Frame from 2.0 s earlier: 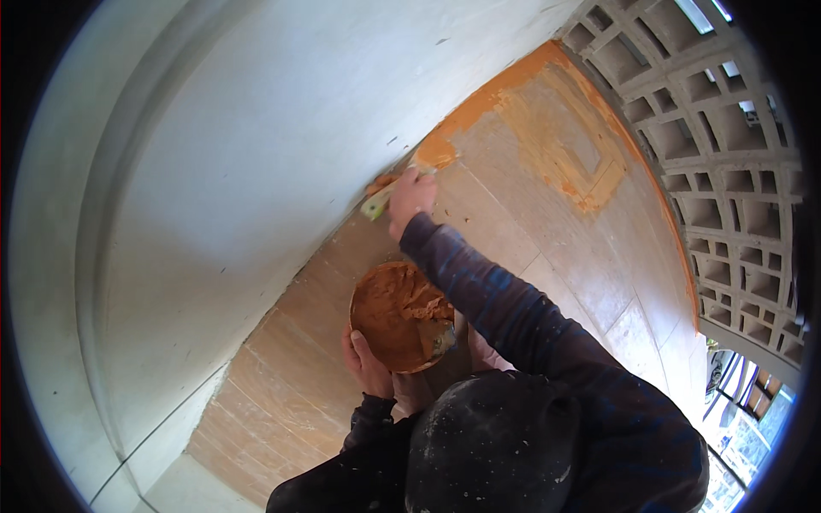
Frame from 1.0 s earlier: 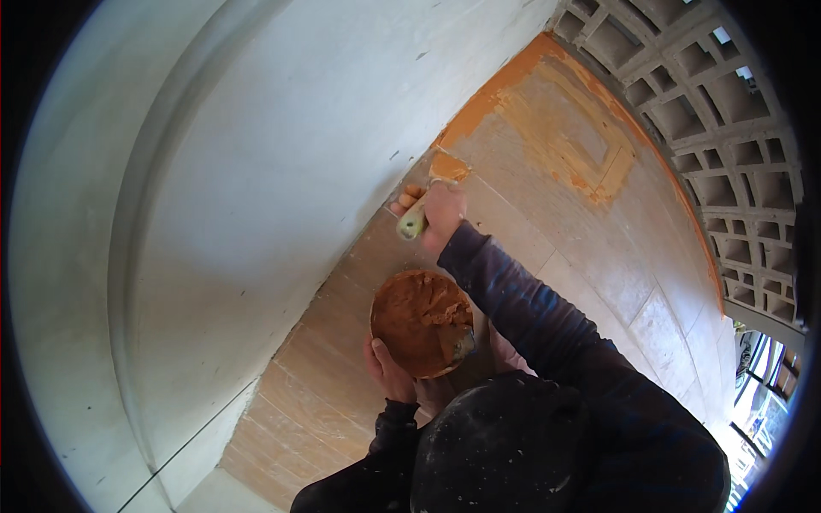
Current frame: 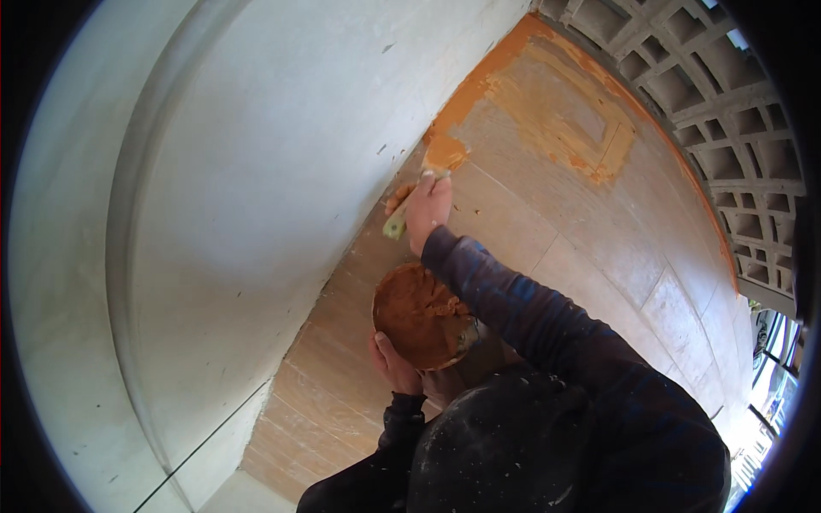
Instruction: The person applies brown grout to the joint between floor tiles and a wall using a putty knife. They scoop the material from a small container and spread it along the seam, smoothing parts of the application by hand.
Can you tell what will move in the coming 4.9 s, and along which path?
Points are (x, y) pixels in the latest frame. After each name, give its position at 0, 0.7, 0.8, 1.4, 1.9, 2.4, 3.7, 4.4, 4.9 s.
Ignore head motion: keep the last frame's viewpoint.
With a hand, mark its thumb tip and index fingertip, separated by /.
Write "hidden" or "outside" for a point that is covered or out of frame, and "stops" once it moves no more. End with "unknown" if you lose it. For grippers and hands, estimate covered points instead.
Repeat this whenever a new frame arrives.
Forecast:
putty knife with pale green handle: (425, 183) (403, 197) (408, 192) (425, 160) (462, 106) (433, 129) (538, 235) (503, 297) (521, 233)
round container of brown grout: (426, 317) (425, 317) (423, 316) (423, 317) (425, 313) (427, 320) (424, 296) (427, 303) (426, 302)
left hand: (378, 338)/(386, 323) (377, 338)/(387, 324) (375, 337)/(386, 324) (376, 337)/(387, 323) (376, 333)/(386, 319) (380, 343)/(387, 329) (371, 288)/(375, 271) (384, 298)/(377, 280) (379, 303)/(375, 285)
right hand: (424, 175)/(419, 187) (408, 183)/(401, 194) (409, 183)/(399, 196) (432, 149)/(424, 154) (473, 97)/(463, 103) (446, 119)/(439, 124) (545, 245)/(554, 242) (531, 309)/(515, 287) (525, 252)/(516, 238)

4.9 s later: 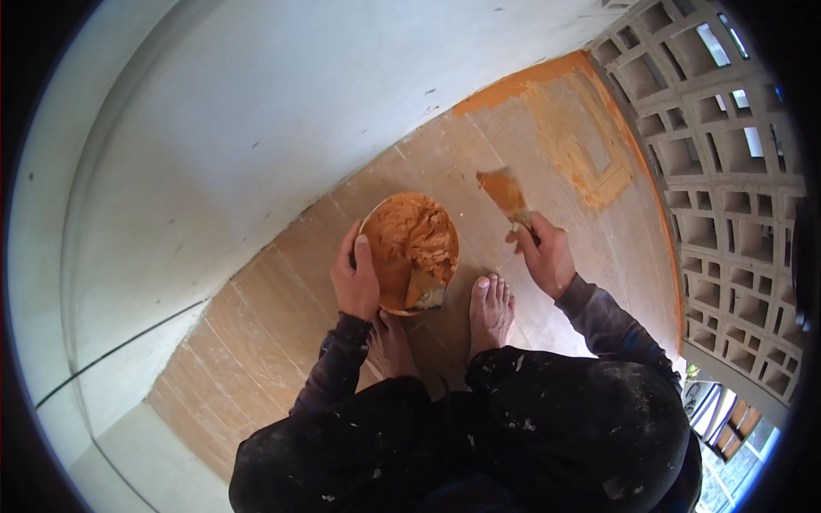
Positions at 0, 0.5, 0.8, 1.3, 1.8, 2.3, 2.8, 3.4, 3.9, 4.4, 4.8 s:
putty knife with pale green handle: (518, 215) (463, 137) (454, 133) (458, 141) (449, 129) (471, 116) (445, 142) (436, 141) (431, 143) (399, 168) (426, 137)
round container of brown grout: (407, 254) (401, 261) (401, 261) (400, 262) (403, 266) (401, 265) (401, 266) stops
left hand: (362, 239)/(360, 222) (352, 253)/(355, 239) unknown
right hand: (517, 234)/(512, 220) (470, 130)/(460, 130) (462, 123)/(453, 125) (459, 128)/(455, 132) (457, 118)/(449, 119) (484, 105)/(476, 107) (450, 129)/(444, 133) (444, 128)/(435, 128) (444, 128)/(435, 130) (413, 152)/(398, 160) (440, 124)/(425, 131)

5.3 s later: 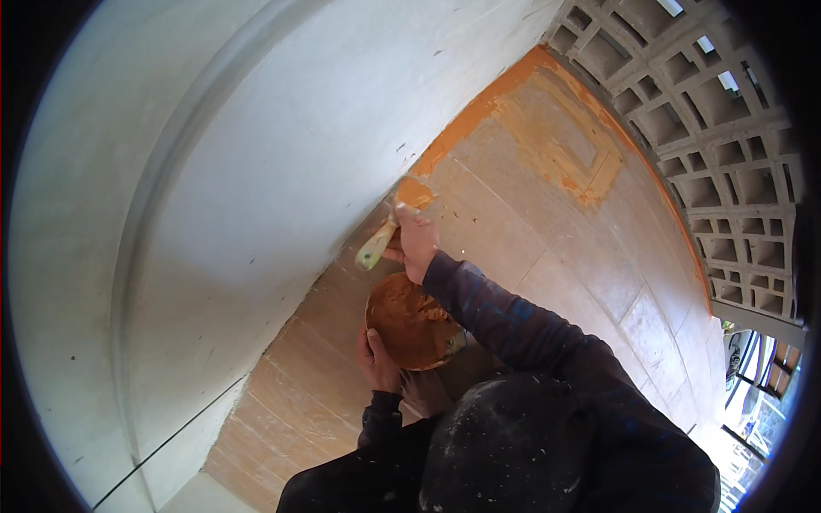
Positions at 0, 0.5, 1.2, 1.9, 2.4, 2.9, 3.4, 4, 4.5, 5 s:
putty knife with pale green handle: (393, 222) (434, 161) (492, 276) (543, 247) (487, 261) (530, 268) (503, 288) (493, 256) (432, 205) (414, 193)
round container of brown grout: (416, 321) (420, 321) (419, 311) (422, 297) (419, 289) (422, 295) (427, 300) (425, 301) (413, 317) (407, 329)
left hand: (371, 331)/(373, 315) (374, 335)/(376, 319) (373, 312)/(378, 295) (371, 286)/(379, 276) (368, 265)/(379, 255) (375, 274)/(379, 261) (389, 280)/(386, 263) (394, 283)/(388, 262) (364, 318)/(369, 301) (355, 336)/(363, 318)
right hand: (403, 201)/(391, 212) (439, 155)/(429, 161) (495, 285)/(501, 293) (546, 258)/(544, 257) (517, 264)/(478, 262) (540, 274)/(531, 270) (536, 296)/(509, 281) (528, 261)/(498, 243) (435, 202)/(428, 194) (411, 190)/(413, 184)

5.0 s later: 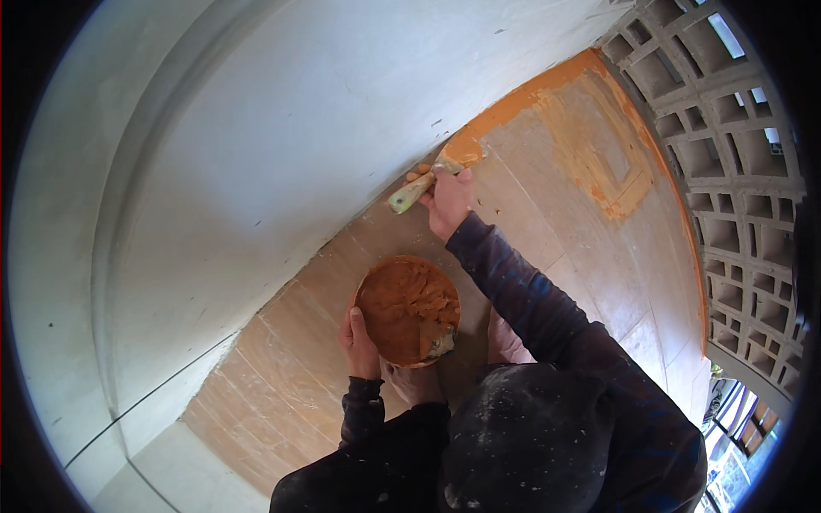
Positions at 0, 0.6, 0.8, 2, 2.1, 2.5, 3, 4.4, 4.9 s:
putty knife with pale green handle: (436, 172) (438, 170) (414, 191) (432, 234) (452, 218) (436, 178) (403, 202) (411, 341) (425, 311)
round container of brown grout: (407, 310) (392, 318) (366, 324) (345, 298) (345, 298) (342, 307) (339, 307) (347, 305) (352, 306)
left hand: (352, 310)/(362, 293) (335, 318)/(348, 301) (307, 321)/(321, 305) (296, 290)/(312, 278) (297, 289)/(313, 279) (296, 298)/(312, 288) (295, 301)/(308, 286) (312, 275)/(326, 252) (323, 273)/(335, 253)
right hand: (434, 168)/(436, 163) (440, 159)/(439, 157) (414, 185)/(413, 181) (433, 231)/(428, 226) (448, 215)/(445, 208) (439, 174)/(435, 175) (410, 194)/(404, 195) (426, 363)/(423, 342) (436, 336)/(431, 307)

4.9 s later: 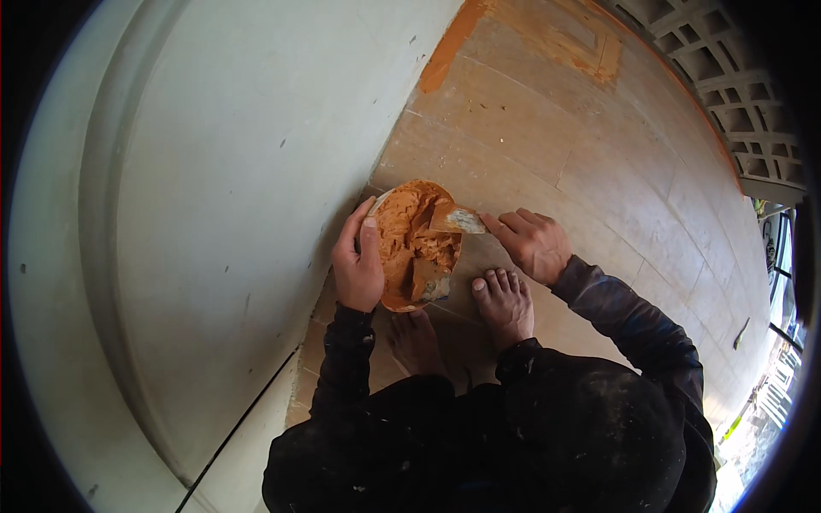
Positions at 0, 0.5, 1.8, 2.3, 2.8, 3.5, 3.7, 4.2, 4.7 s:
putty knife with pale green handle: (485, 223) (460, 129) (427, 113) (448, 62) (422, 120) (422, 129) (455, 74) (438, 84) (409, 167)
round container of brown grout: (410, 245) (402, 255) stops
left hand: (367, 220)/(371, 201) (347, 245)/(352, 227) (348, 250)/(355, 232) stops
right hand: (506, 245)/(489, 215) (460, 125)/(460, 123) (429, 100)/(430, 102) (450, 53)/(451, 53) (422, 108)/(424, 109) (424, 117)/(423, 121) (458, 60)/(454, 62) (440, 77)/(434, 77) (410, 150)/(406, 153)

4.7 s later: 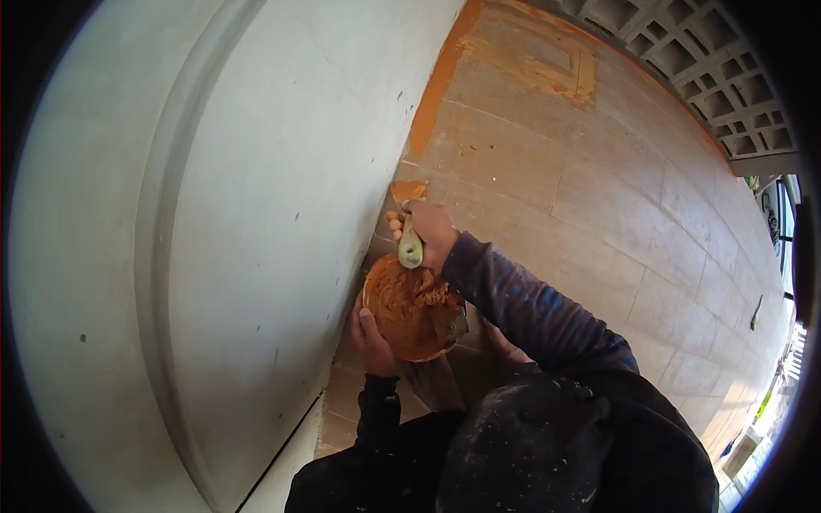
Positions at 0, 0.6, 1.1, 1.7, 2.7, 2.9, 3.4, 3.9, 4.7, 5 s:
putty knife with pale green handle: (410, 218) (478, 267) (512, 243) (485, 251) (412, 189) (423, 175) (408, 193) (408, 185) (442, 131) (419, 177)
left hand: (361, 309)/(365, 291) (362, 290)/(368, 273) (365, 279)/(370, 265) (371, 280)/(371, 265) (360, 315)/(367, 298) (360, 316)/(367, 299) (363, 319)/(368, 302) (363, 322)/(367, 305) stops
right hand: (409, 202)/(406, 204) (482, 265)/(493, 273) (522, 255)/(523, 254) (509, 257)/(491, 241) (411, 178)/(410, 178) (419, 168)/(417, 168) (407, 182)/(408, 181) (407, 171)/(401, 173) (443, 118)/(435, 123) (421, 165)/(415, 170)

